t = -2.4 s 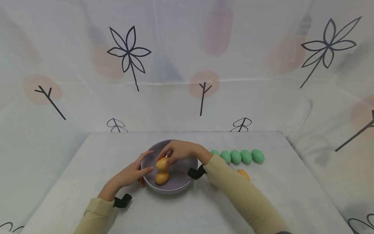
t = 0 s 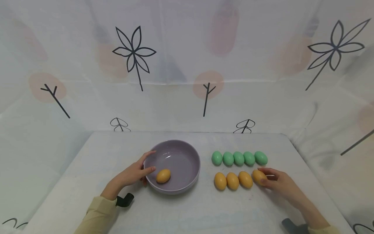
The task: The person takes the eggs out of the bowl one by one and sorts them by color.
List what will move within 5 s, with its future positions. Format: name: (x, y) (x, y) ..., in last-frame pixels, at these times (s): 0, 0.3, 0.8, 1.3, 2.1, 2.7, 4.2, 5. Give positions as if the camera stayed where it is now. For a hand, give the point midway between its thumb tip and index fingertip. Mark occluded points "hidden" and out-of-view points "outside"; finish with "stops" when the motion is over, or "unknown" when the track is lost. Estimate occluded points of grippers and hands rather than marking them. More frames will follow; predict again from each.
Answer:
right hand: (265, 177) (263, 176) (263, 176) (263, 176) (265, 174) (253, 164) (191, 163) (165, 168)

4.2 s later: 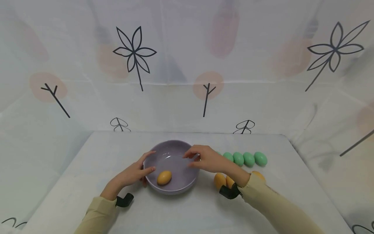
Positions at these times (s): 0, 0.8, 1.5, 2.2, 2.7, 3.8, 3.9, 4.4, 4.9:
yellow egg: (164, 177) (164, 177) (164, 179) (162, 178) (166, 171) (206, 158) (212, 160) (247, 166) (270, 167)
right hand: (191, 163) (165, 168) (166, 178) (166, 178) (170, 171) (211, 158) (218, 159) (253, 165) (277, 166)

